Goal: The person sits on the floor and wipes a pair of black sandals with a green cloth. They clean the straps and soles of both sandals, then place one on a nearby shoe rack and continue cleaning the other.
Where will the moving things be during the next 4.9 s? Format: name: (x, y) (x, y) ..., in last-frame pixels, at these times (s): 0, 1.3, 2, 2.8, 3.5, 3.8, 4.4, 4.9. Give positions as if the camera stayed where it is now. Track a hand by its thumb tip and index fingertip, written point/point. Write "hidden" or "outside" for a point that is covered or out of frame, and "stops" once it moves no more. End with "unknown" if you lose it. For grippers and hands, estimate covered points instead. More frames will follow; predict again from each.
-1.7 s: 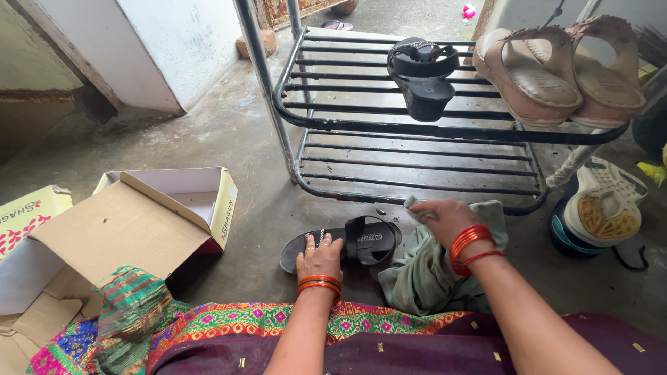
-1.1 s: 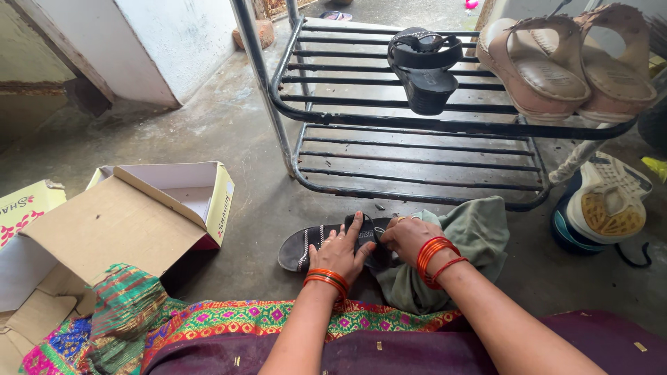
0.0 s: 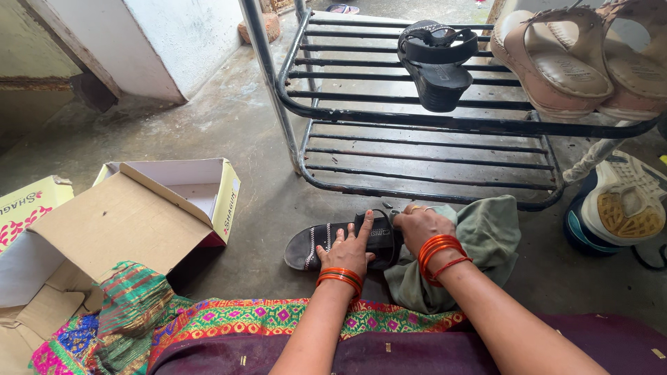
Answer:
black sandal: (342, 243) (342, 243) (341, 244) (343, 243) (342, 245) (347, 244) (340, 243) (403, 206)
green cloth: (456, 255) (458, 256) (456, 256) (443, 257) (446, 253) (446, 252) (447, 255) (449, 232)
left hand: (373, 256)/(370, 212) (373, 257)/(369, 213) (373, 257)/(369, 212) (369, 257)/(367, 210) (367, 258)/(368, 218) (369, 256)/(367, 214) (400, 240)/(392, 228) (396, 176)/(381, 197)
right hand: (407, 226)/(394, 226) (404, 228)/(390, 225) (404, 226)/(390, 221) (411, 220)/(420, 209) (406, 218)/(406, 203) (430, 218)/(433, 210) (406, 223)/(407, 213) (453, 173)/(447, 156)

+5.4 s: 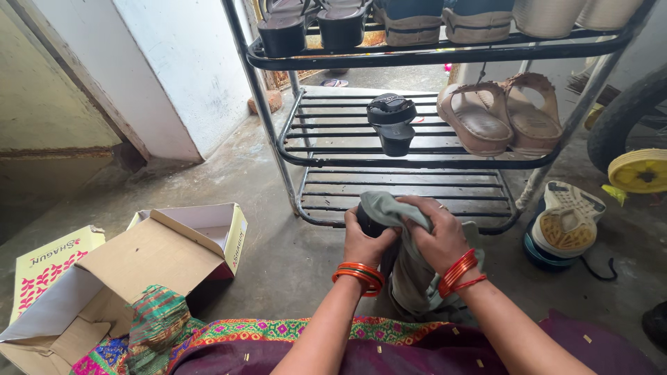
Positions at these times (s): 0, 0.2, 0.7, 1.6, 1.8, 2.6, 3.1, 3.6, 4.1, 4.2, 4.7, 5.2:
black sandal: (377, 231) (382, 233) (389, 241) (393, 236) (386, 239) (378, 242) (388, 239) (383, 238) (378, 249) (378, 246) (368, 246) (373, 242)
green cloth: (415, 256) (423, 260) (428, 264) (425, 269) (427, 263) (419, 261) (421, 271) (420, 270) (418, 270) (418, 270) (407, 267) (412, 272)
left hand: (399, 225)/(368, 205) (402, 237)/(367, 210) (399, 247)/(374, 191) (403, 249)/(383, 194) (398, 248)/(380, 212) (394, 249)/(378, 214) (395, 251)/(376, 221) (392, 252)/(372, 225) (392, 255)/(376, 218) (388, 255)/(372, 222) (384, 252)/(368, 219) (386, 254)/(362, 219)
right hand: (406, 221)/(400, 199) (406, 229)/(400, 208) (410, 228)/(403, 212) (417, 230)/(411, 225) (410, 222)/(403, 215) (403, 226)/(397, 214) (414, 236)/(408, 222) (411, 233)/(406, 219) (404, 232)/(397, 217) (407, 233)/(402, 219) (392, 225)/(388, 214) (402, 228)/(398, 216)

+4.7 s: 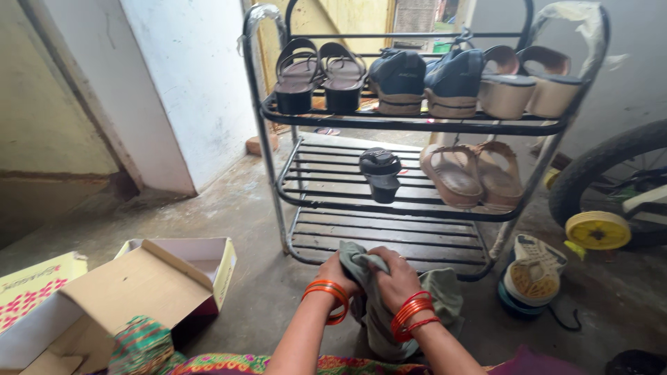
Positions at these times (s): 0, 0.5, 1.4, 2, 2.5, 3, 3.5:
black sandal: (352, 281) (357, 278) (366, 273) (366, 277) stops
green cloth: (388, 302) (392, 308) (394, 311) (400, 312) stops
right hand: (375, 262)/(371, 252) (383, 265)/(380, 255) (394, 271)/(389, 258) (396, 272)/(390, 259) (396, 281)/(392, 263) (401, 290)/(393, 274) (399, 284)/(391, 266)

